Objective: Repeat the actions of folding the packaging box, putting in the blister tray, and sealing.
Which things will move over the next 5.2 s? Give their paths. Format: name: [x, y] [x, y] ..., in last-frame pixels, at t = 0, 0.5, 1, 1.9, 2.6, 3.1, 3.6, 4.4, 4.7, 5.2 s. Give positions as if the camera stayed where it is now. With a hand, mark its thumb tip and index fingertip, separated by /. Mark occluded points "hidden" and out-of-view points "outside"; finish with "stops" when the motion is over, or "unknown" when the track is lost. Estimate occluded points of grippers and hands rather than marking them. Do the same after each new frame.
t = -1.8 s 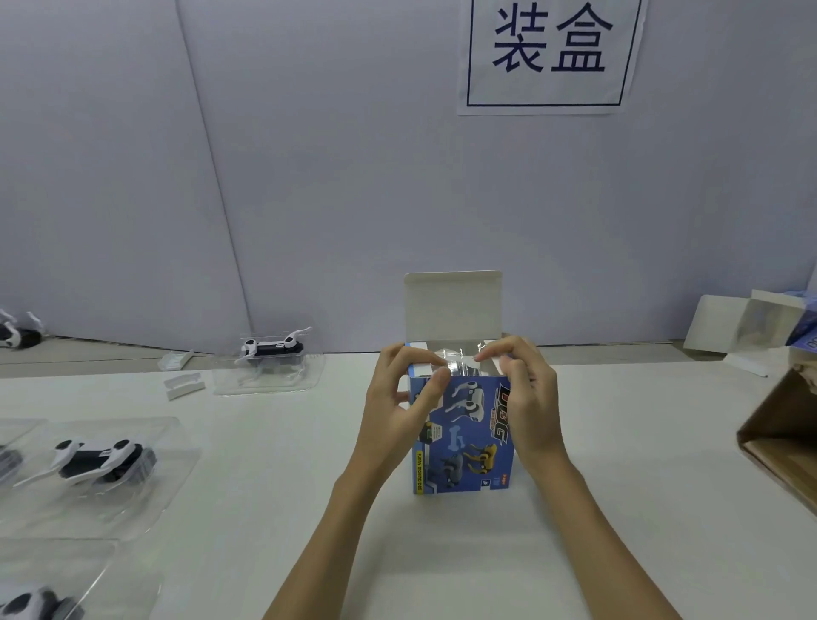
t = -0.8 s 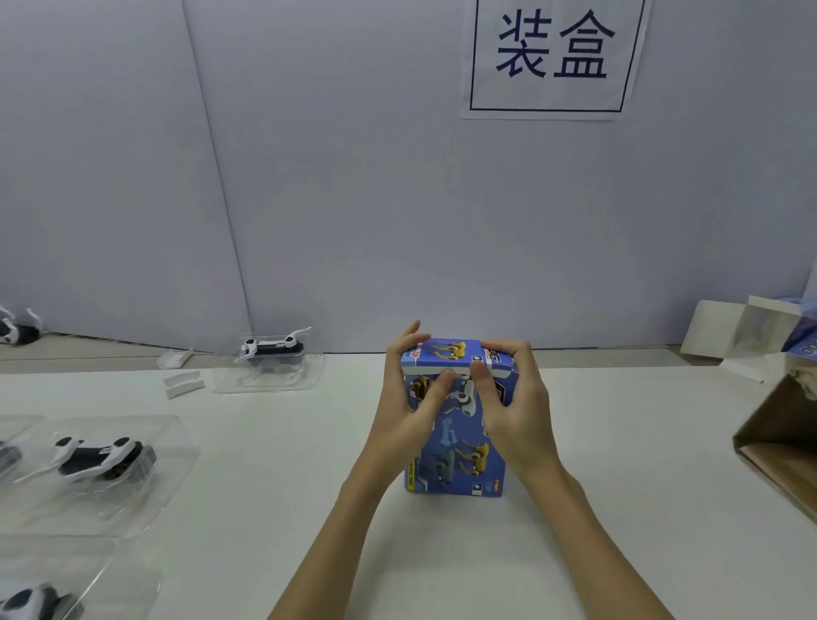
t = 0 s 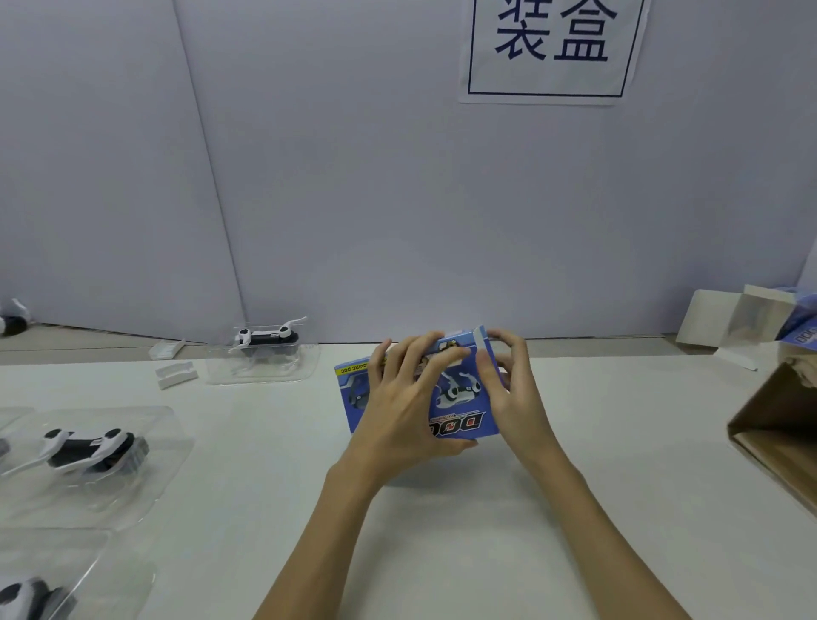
blue DOG toy box: [416, 387] [411, 389] [406, 389] [401, 383] [400, 378] [398, 377] [398, 381] [388, 393] [387, 394] [381, 401]
left hand: [482, 438]/[463, 349] [474, 434]/[471, 369] [470, 435]/[468, 364] [462, 402]/[449, 343] [469, 401]/[441, 338] [470, 390]/[437, 328] [473, 387]/[444, 332] [467, 385]/[443, 338] [463, 385]/[440, 343] [460, 385]/[440, 346]
right hand: [480, 352]/[483, 332] [478, 355]/[473, 317] [474, 358]/[463, 318] [461, 361]/[454, 325] [473, 345]/[459, 317] [470, 346]/[461, 318] [474, 352]/[460, 319] [473, 353]/[452, 322] [469, 351]/[453, 324] [462, 357]/[446, 325]

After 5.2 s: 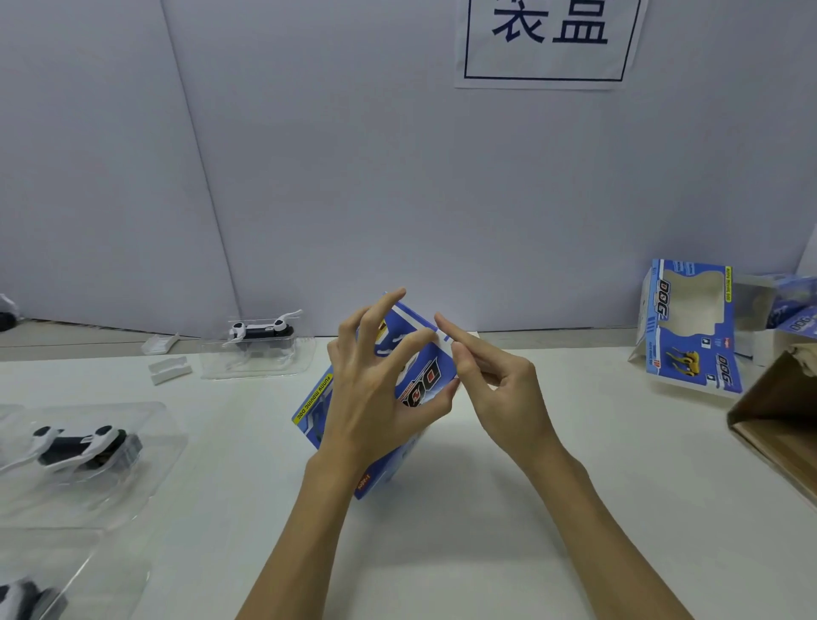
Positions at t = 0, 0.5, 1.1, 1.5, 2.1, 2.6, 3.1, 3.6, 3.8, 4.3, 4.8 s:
blue DOG toy box: [377, 394] [376, 394] [375, 391] [374, 395] [376, 394] [435, 387] [442, 383] [414, 356] [436, 359] [418, 381] [630, 255]
left hand: [458, 376]/[437, 338] [450, 375]/[420, 327] [440, 382]/[402, 304] [438, 381]/[393, 310] [441, 378]/[411, 315] [447, 419]/[418, 337] [440, 405]/[413, 359] [323, 326]/[362, 346] [396, 348]/[401, 346] [381, 363]/[389, 356] [349, 361]/[381, 373]
right hand: [459, 348]/[443, 315] [437, 360]/[433, 319] [438, 361]/[443, 318] [435, 362]/[435, 321] [438, 360]/[438, 322] [487, 347]/[486, 335] [489, 351]/[487, 336] [451, 364]/[478, 305] [498, 331]/[491, 319] [477, 341]/[475, 353] [677, 299]/[654, 317]

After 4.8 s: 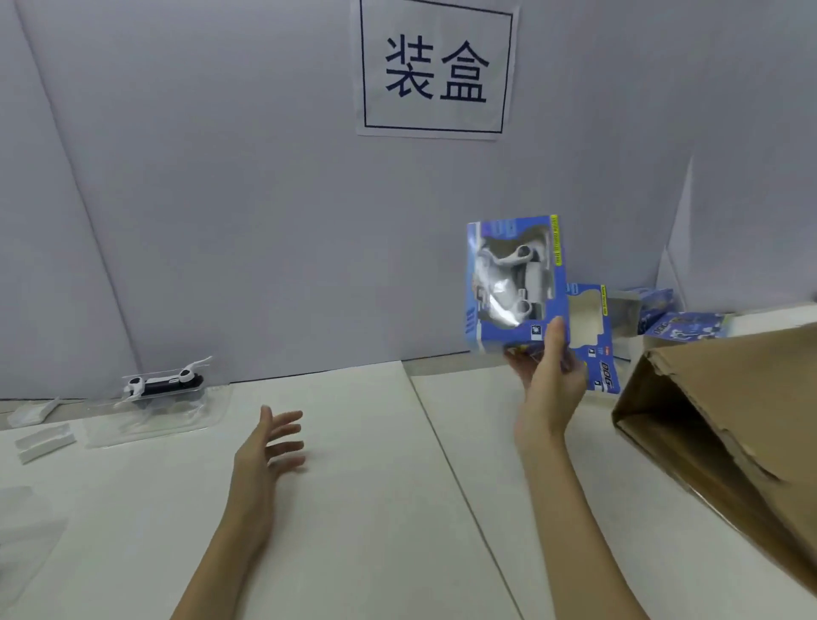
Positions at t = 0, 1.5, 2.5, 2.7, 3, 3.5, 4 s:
blue DOG toy box: [588, 335] [413, 366] [333, 428] [335, 432] [347, 447] stops
left hand: [263, 408]/[301, 416] [370, 470]/[333, 388] [318, 401]/[258, 353] [319, 409]/[264, 351] [332, 419]/[300, 369] [315, 389]/[266, 344] [327, 409]/[285, 360]
right hand: [555, 320]/[544, 336] [466, 351]/[454, 355] [344, 407]/[362, 350] [345, 408]/[370, 339] [359, 395]/[366, 364] [381, 367]/[397, 326] [394, 374]/[386, 349]

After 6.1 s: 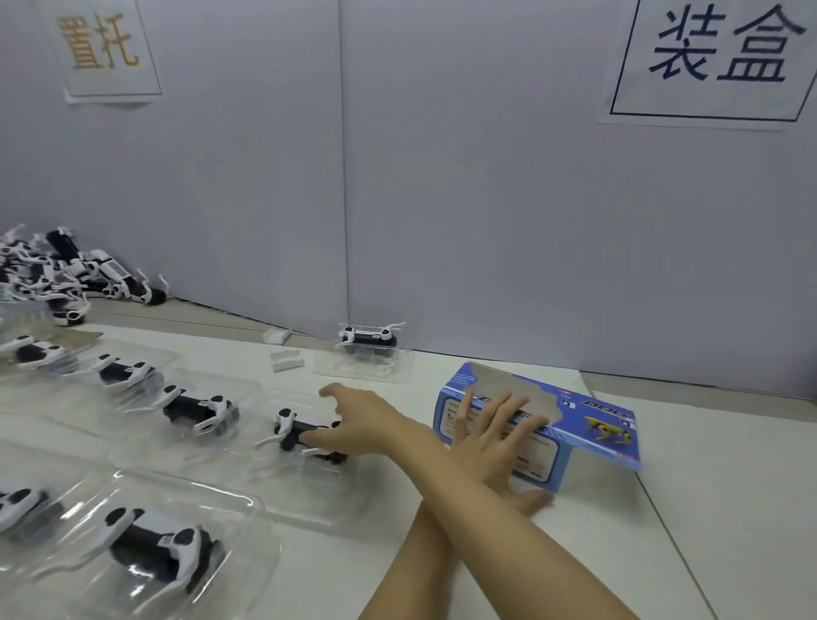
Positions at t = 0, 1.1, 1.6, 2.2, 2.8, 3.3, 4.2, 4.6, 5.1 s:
blue DOG toy box: hidden [475, 375] [486, 374] [500, 373] [510, 386] [509, 380] [538, 373] [532, 396] [523, 396]
clear blister tray with toy robot dog: [310, 441] [632, 396] [624, 420] [613, 455] [607, 439] [603, 439] [599, 446] [608, 447] [587, 434]
right hand: [305, 436]/[323, 387] [616, 415]/[599, 401] unknown

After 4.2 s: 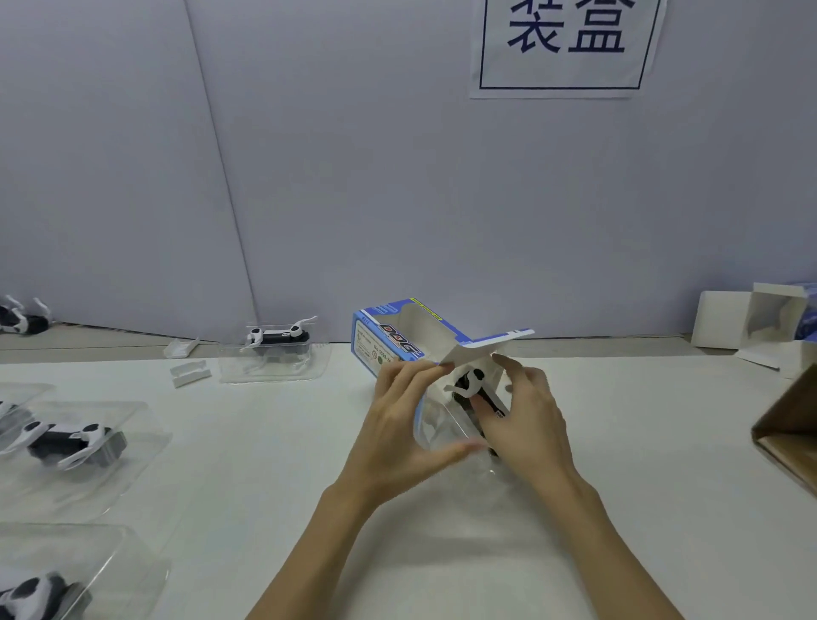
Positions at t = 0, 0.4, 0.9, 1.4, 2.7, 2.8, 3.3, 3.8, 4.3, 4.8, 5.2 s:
blue DOG toy box: [419, 348] [421, 371] [416, 372] [420, 380] [446, 419] [446, 418] [447, 416] [448, 378] [406, 398] [403, 398] [399, 396]
clear blister tray with toy robot dog: [470, 409] [469, 408] [452, 400] [422, 385] [444, 356] [444, 355] hidden hidden hidden hidden hidden
left hand: [483, 434]/[449, 361] [479, 443]/[454, 376] [461, 416]/[433, 363] [392, 364]/[389, 344] [425, 363]/[423, 354] [421, 350]/[422, 354] [432, 383]/[414, 345] [449, 381]/[392, 326] [464, 453]/[431, 337] [475, 440]/[452, 365] [470, 438]/[460, 382]
right hand: [474, 389]/[490, 354] [538, 385]/[534, 361] [496, 367]/[493, 350] [450, 394]/[456, 363] [492, 347]/[471, 356] [493, 348]/[473, 353] [515, 352]/[481, 343] [483, 356]/[503, 348] [480, 362]/[485, 354] [465, 372]/[468, 328] [467, 367]/[465, 326]

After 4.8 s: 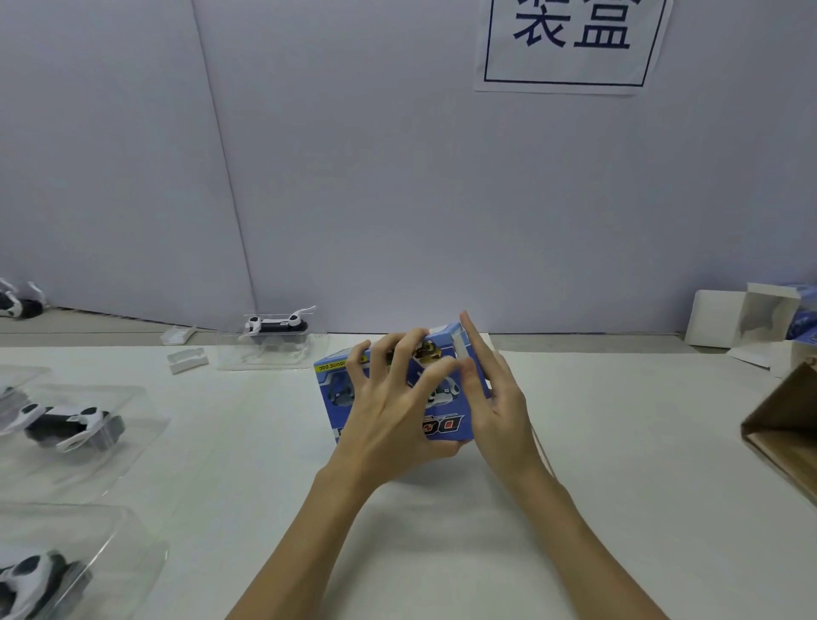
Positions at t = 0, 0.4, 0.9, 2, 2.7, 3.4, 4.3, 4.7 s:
blue DOG toy box: [402, 387] [398, 385] [399, 385] [390, 380] [392, 380] [392, 379] [385, 379] [383, 380]
left hand: [472, 430]/[452, 356] [467, 427]/[459, 373] [470, 429]/[461, 378] [470, 400]/[443, 347] [470, 391]/[438, 343] [469, 392]/[443, 336] [465, 388]/[422, 311] [460, 388]/[415, 318]
right hand: [464, 362]/[468, 320] [466, 358]/[465, 317] [465, 363]/[456, 321] [465, 359]/[454, 325] [464, 363]/[454, 326] [452, 371]/[455, 321] [441, 375]/[447, 320] [444, 372]/[439, 326]

